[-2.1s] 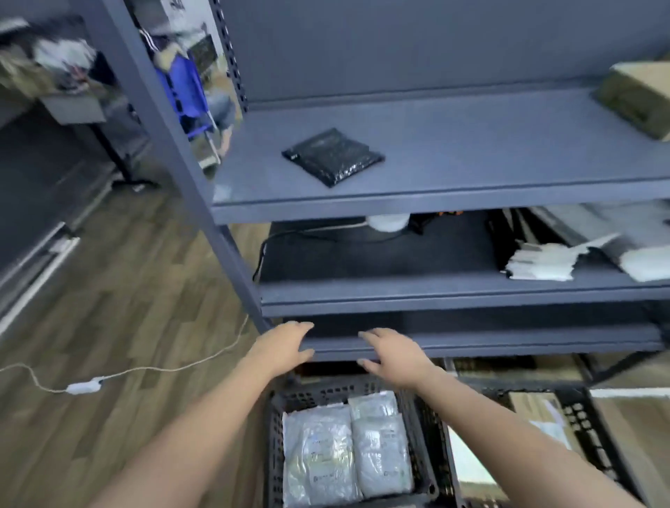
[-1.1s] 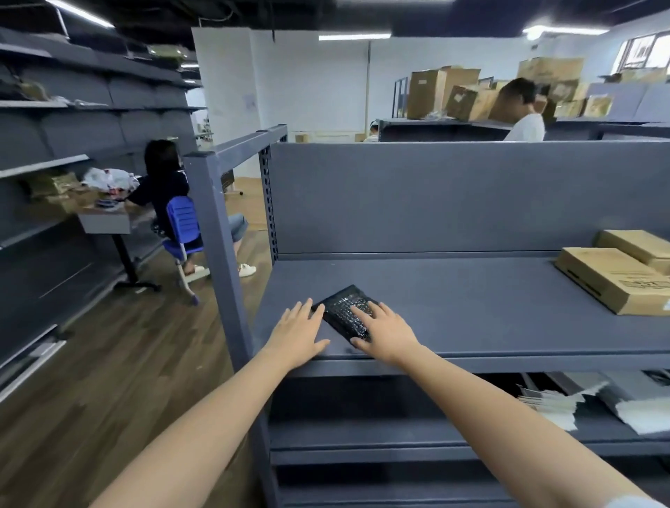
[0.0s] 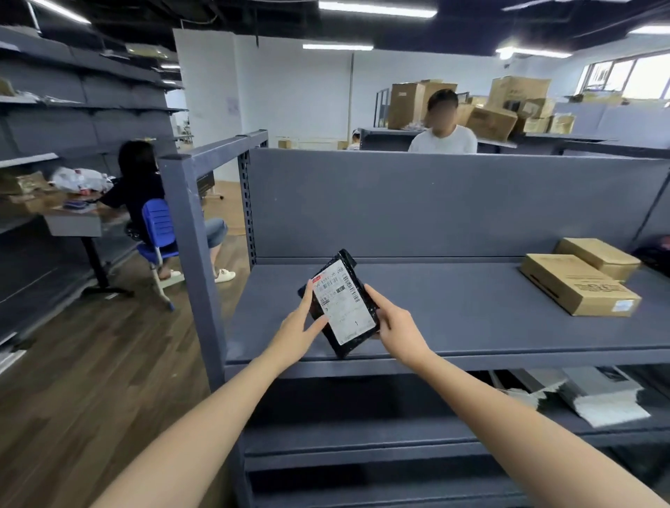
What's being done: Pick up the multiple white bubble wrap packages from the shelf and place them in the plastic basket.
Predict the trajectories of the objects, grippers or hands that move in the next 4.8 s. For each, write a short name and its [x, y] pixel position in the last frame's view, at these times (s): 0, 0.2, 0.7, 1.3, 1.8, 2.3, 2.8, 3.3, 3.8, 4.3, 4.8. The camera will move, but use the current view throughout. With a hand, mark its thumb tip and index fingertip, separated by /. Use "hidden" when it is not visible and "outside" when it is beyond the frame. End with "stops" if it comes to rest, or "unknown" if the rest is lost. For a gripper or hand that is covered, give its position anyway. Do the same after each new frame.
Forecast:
black bubble wrap package with white label: [341, 303] [351, 307] [363, 319] [357, 375] outside outside outside outside stops
left hand: [328, 318]/[312, 279] [334, 318]/[309, 275] [338, 320]/[325, 274] [329, 396]/[324, 346] outside/[353, 507] outside outside outside outside outside outside
right hand: [378, 318]/[362, 283] [390, 318]/[372, 288] [386, 299]/[386, 265] [382, 395]/[390, 339] outside/[402, 497] outside outside outside outside outside outside

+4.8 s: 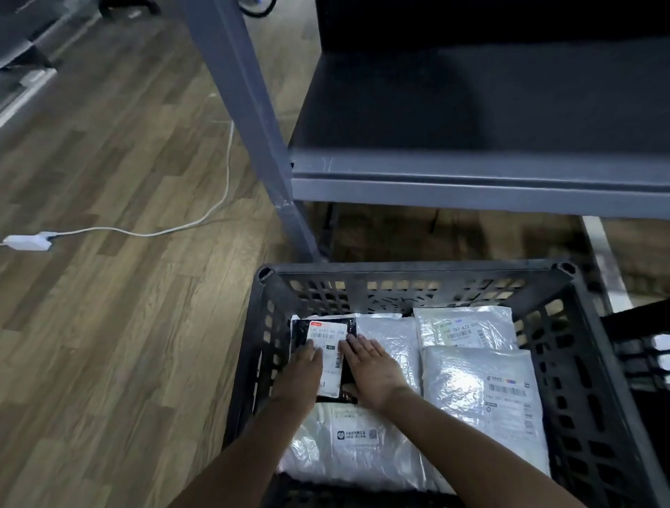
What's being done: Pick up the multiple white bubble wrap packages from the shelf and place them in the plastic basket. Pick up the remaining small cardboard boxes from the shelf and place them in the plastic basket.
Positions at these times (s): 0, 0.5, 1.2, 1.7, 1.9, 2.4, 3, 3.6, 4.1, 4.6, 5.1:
left hand: [314, 372]/[318, 334] [375, 361]/[369, 290] unknown
right hand: [343, 375]/[343, 331] [449, 384]/[449, 303] unknown

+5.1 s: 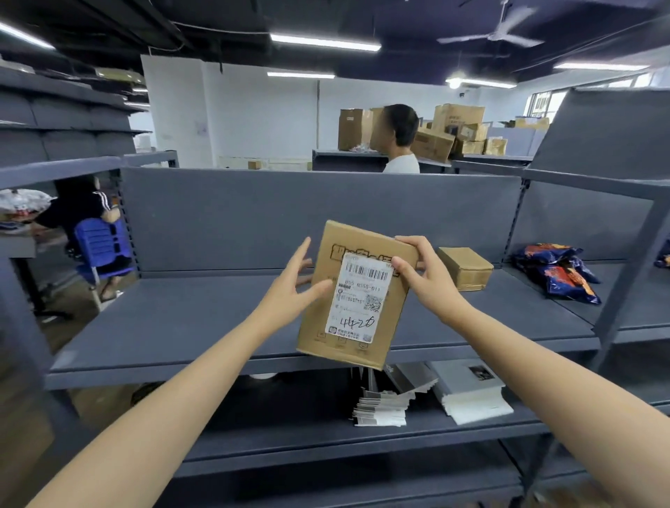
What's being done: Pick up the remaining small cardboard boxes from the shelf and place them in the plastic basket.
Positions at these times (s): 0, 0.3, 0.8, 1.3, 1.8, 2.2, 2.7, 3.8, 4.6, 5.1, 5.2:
flat printed cardboard box: [357, 294] [359, 312] [365, 333] [384, 381] [456, 507] outside outside outside outside outside outside
left hand: [332, 280]/[311, 237] [319, 321]/[319, 288] [326, 342]/[319, 312] [355, 395]/[341, 357] outside/[409, 480] outside outside outside outside outside outside
right hand: [393, 256]/[393, 241] [401, 278]/[403, 274] [382, 351]/[411, 313] [413, 397]/[423, 359] outside/[498, 472] outside outside outside outside outside outside

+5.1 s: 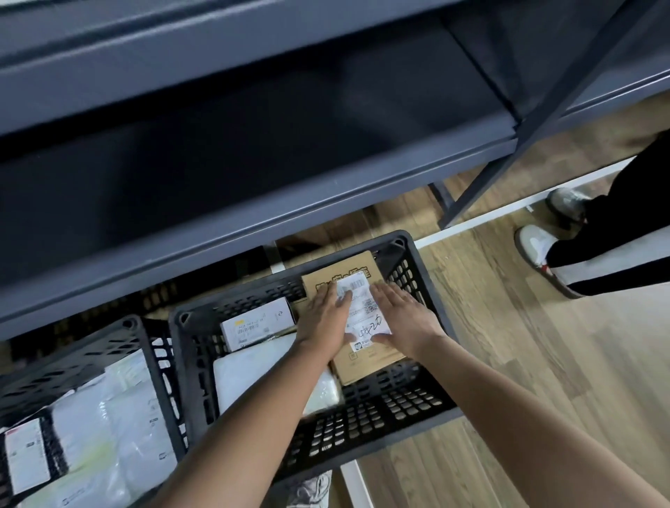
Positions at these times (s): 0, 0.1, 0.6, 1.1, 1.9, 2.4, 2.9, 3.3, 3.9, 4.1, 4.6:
left hand: [353, 331]/[349, 283] [345, 325]/[343, 281] [242, 376]/[240, 275] unknown
right hand: [370, 332]/[374, 276] [373, 327]/[376, 273] [399, 335]/[397, 207] unknown

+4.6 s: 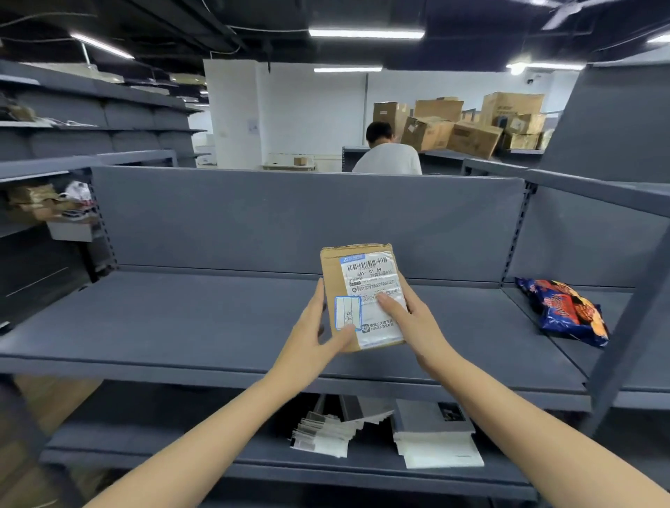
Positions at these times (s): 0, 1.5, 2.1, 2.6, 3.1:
small taped cardboard box: [364, 297] outside outside outside outside
left hand: [361, 325]/[336, 272] outside outside outside outside
right hand: [377, 295]/[373, 272] outside outside outside outside

